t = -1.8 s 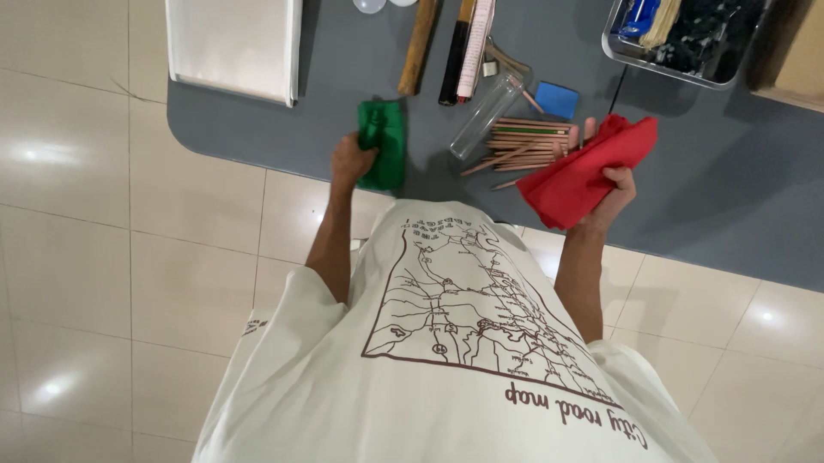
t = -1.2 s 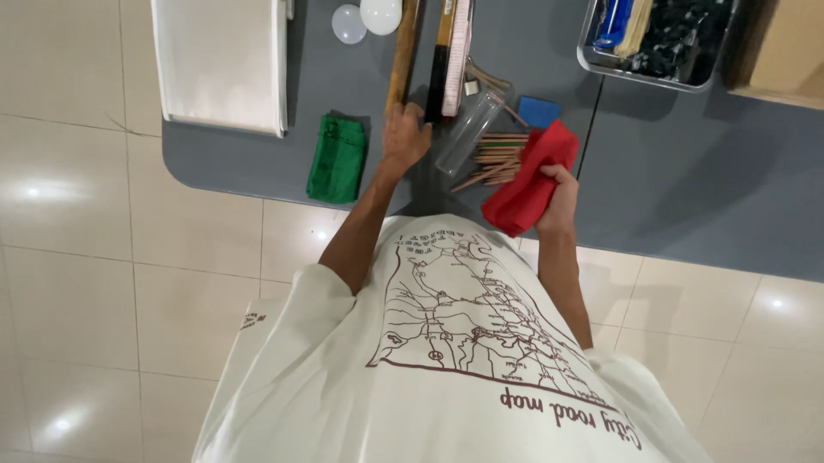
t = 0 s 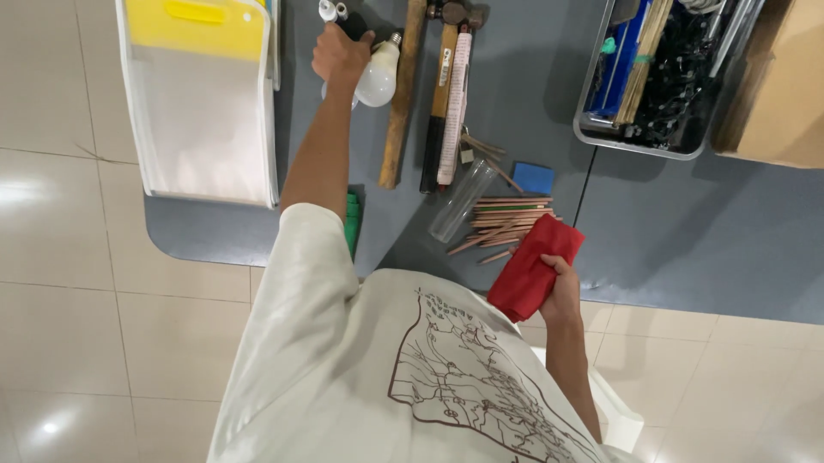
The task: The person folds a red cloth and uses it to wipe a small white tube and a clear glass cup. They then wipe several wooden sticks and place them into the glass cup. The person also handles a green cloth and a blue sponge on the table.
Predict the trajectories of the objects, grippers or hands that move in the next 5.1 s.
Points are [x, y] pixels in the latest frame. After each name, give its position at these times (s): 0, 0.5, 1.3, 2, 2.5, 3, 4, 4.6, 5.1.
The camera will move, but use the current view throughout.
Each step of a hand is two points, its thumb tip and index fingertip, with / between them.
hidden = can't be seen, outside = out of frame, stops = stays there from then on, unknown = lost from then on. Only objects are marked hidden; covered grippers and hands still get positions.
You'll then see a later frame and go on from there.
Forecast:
red cloth: [532, 268] [532, 262] [493, 197] [570, 241] [541, 243] [543, 247] [542, 148] [450, 235] [445, 227]
small black oval object: [353, 26] [352, 31] [420, 108] [495, 192] [487, 189] [479, 186] [603, 14] stops
left hand: [373, 35]/[341, 36] [365, 42]/[346, 42] [485, 220]/[488, 215] [518, 239]/[518, 222] [520, 248]/[515, 213] [527, 225]/[513, 193] [431, 228]/[422, 214] [333, 118]/[317, 110] [332, 32]/[308, 9]
right hand: [545, 257]/[531, 235] [544, 252]/[533, 230] [499, 190]/[486, 182] [618, 228]/[571, 190] [536, 237]/[544, 224] [530, 247]/[550, 202] [545, 120]/[549, 118] [440, 205]/[440, 205] [440, 198]/[440, 198]

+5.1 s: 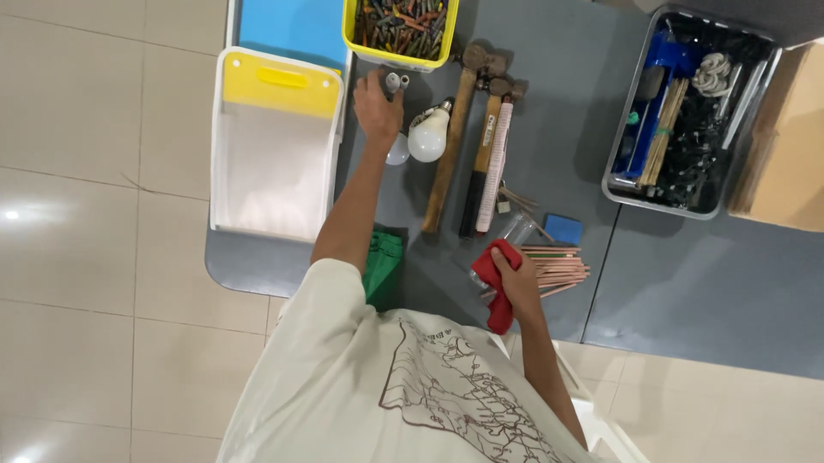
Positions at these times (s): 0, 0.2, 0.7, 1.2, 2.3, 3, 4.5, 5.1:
red cloth: [497, 278] [498, 276] [499, 245] [498, 285] [546, 310] [545, 350] [580, 369] [619, 381]
white correction fluid bottle: [393, 84] [386, 81] [462, 208] [513, 275] [507, 296] [539, 350] [529, 379] [536, 369]
white applicator cap: hidden [385, 76] [451, 187] [504, 248] [505, 251] [547, 314] [561, 334] [605, 358]
left hand: [400, 93]/[382, 74] [393, 85]/[385, 74] [455, 194]/[463, 186] [507, 260]/[507, 244] [502, 261]/[511, 245] [535, 327]/[529, 296] [530, 328]/[530, 314] [513, 318]/[533, 306]
right hand: [494, 249]/[492, 249] [497, 245]/[496, 243] [518, 216]/[498, 209] [522, 234]/[497, 242] [555, 287]/[557, 269] [559, 307]/[549, 316] [554, 339]/[566, 325] [590, 372]/[617, 343]

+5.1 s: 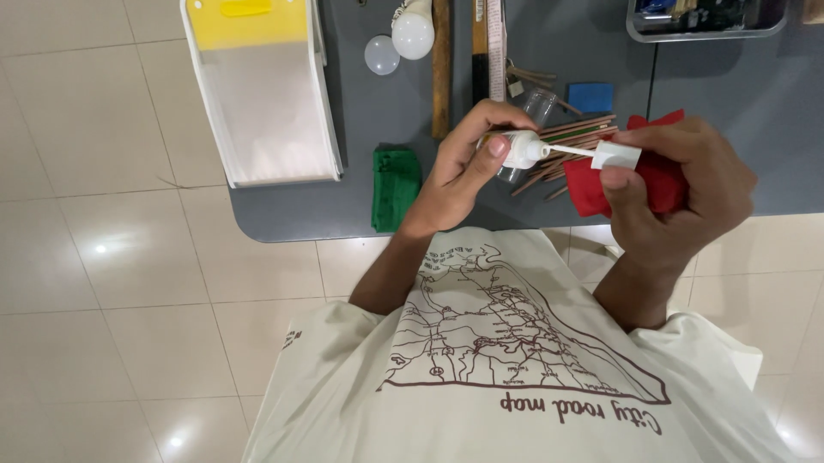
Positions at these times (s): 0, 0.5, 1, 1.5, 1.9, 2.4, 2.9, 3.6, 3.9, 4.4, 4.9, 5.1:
red cloth: [637, 177] [645, 178] [647, 182] [655, 178] [660, 180] [644, 178] [620, 178] [611, 184] [606, 186] [560, 208] [641, 192] [666, 166]
white correction fluid bottle: [516, 149] [521, 148] [524, 148] [521, 150] [521, 147] [523, 149] [518, 149] [528, 146] [537, 144] [546, 151] [657, 128] [655, 122]
white applicator cap: [617, 157] [613, 162] [610, 172] [627, 165] [634, 169] [614, 167] [581, 162] [579, 150] [584, 148] [568, 153] hidden hidden
left hand: [502, 140]/[528, 130] [511, 143]/[532, 134] [513, 141]/[540, 130] [511, 140]/[539, 130] [508, 138]/[536, 130] [514, 139]/[540, 128] [515, 145]/[536, 132] [543, 165]/[549, 130] [550, 164]/[560, 123] [548, 167]/[561, 128] [631, 148]/[658, 113] [623, 142]/[645, 108]
right hand: [598, 172]/[632, 141] [592, 169]/[632, 149] [582, 172]/[632, 158] [612, 164]/[649, 154] [615, 166]/[656, 156] [599, 167]/[635, 155] [565, 172]/[598, 147] [574, 168]/[600, 137] [594, 163]/[607, 128] [583, 141]/[565, 163] [668, 123]/[648, 135] [667, 122]/[668, 125]

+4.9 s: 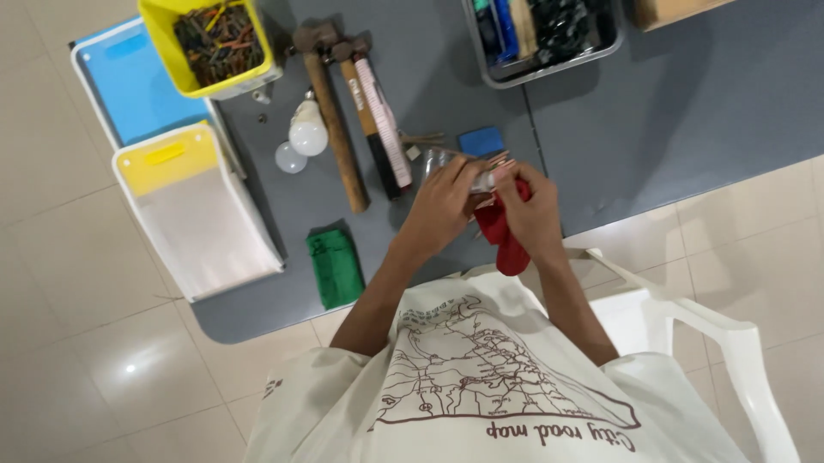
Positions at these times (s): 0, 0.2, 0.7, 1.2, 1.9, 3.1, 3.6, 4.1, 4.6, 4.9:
red cloth: [503, 231] [520, 202] [543, 89] [512, 163] [472, 208] [439, 220] [439, 238] [450, 213] [462, 208] [458, 188]
white correction fluid bottle: [483, 181] [487, 174] [496, 70] [504, 62] stops
translucent bulb dome: [290, 157] [290, 157] [290, 157] [290, 157] [281, 158] hidden [432, 172] [433, 177] [417, 185] [444, 178]
left hand: [481, 197]/[484, 167] [485, 188]/[487, 158] [454, 184]/[448, 160] [397, 188]/[390, 183] [311, 164]/[270, 133] [409, 165]/[441, 166] [414, 159]/[445, 165] [415, 169]/[439, 172] [431, 182]/[414, 169] [436, 173]/[442, 159]
right hand: [500, 171]/[495, 181] [503, 168]/[512, 167] [499, 62]/[512, 57] [483, 117]/[489, 114] [439, 192]/[447, 184] [434, 213]/[424, 194] [439, 215]/[432, 199] [439, 211]/[433, 196] [460, 194]/[462, 177] [454, 181]/[453, 152]

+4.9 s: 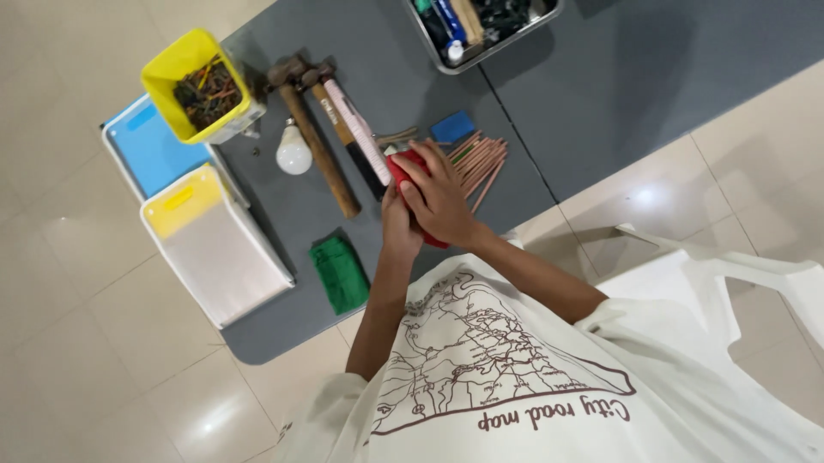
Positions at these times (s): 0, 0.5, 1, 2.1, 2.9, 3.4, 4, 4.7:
red cloth: [412, 186] [495, 166] [540, 182] [501, 159] [454, 182] [464, 180] [464, 178] [382, 189]
translucent bulb dome: [405, 182] [449, 161] [492, 142] [530, 3] stops
small white tube: [252, 134] [252, 134] [252, 134] [252, 134] [252, 134] [252, 134] [258, 130] [318, 182]
left hand: [404, 178]/[410, 163] [464, 143]/[489, 130] [472, 148]/[467, 143] [471, 181]/[461, 171] [311, 168]/[304, 164] [291, 145]/[276, 142] [289, 127]/[277, 126] [372, 179]/[372, 171]
right hand: [406, 181]/[401, 155] [487, 116]/[483, 111] [505, 145]/[495, 146] [490, 109]/[478, 122] [443, 173]/[445, 163] [457, 166]/[460, 160] [458, 163]/[462, 156] [368, 172]/[368, 155]

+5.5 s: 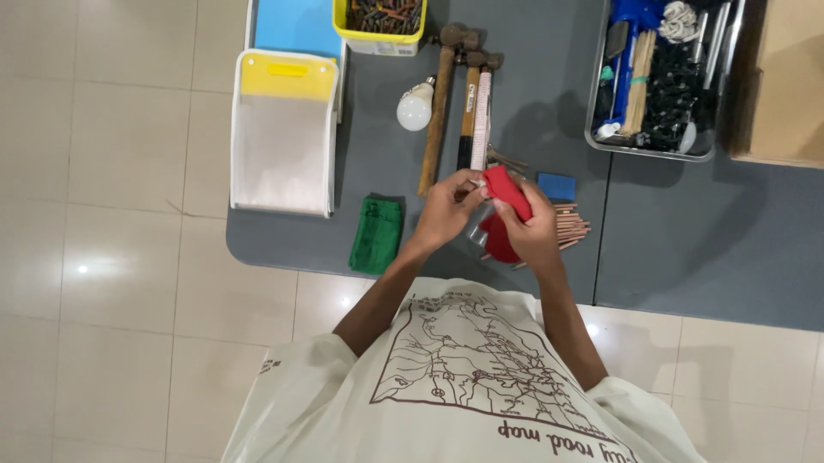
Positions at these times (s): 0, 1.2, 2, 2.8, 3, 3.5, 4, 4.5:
red cloth: [505, 211] [488, 227] [492, 243] [489, 233] [504, 237] stops
small white tube: [482, 184] [492, 202] [488, 200] [482, 195] [475, 195] [488, 210] stops
small brass cap: hidden hidden hidden [489, 204] [504, 206] stops
left hand: [484, 191]/[486, 182] [487, 209]/[484, 189] [483, 202]/[481, 182] [479, 194]/[480, 174] [473, 190]/[473, 175] [489, 216]/[498, 192] stops
right hand: [501, 198]/[507, 181] [497, 204]/[488, 191] [504, 209]/[497, 217] [486, 214]/[500, 200] [501, 218]/[514, 204] [504, 217]/[512, 198] [501, 223]/[511, 203] [505, 217]/[513, 200]

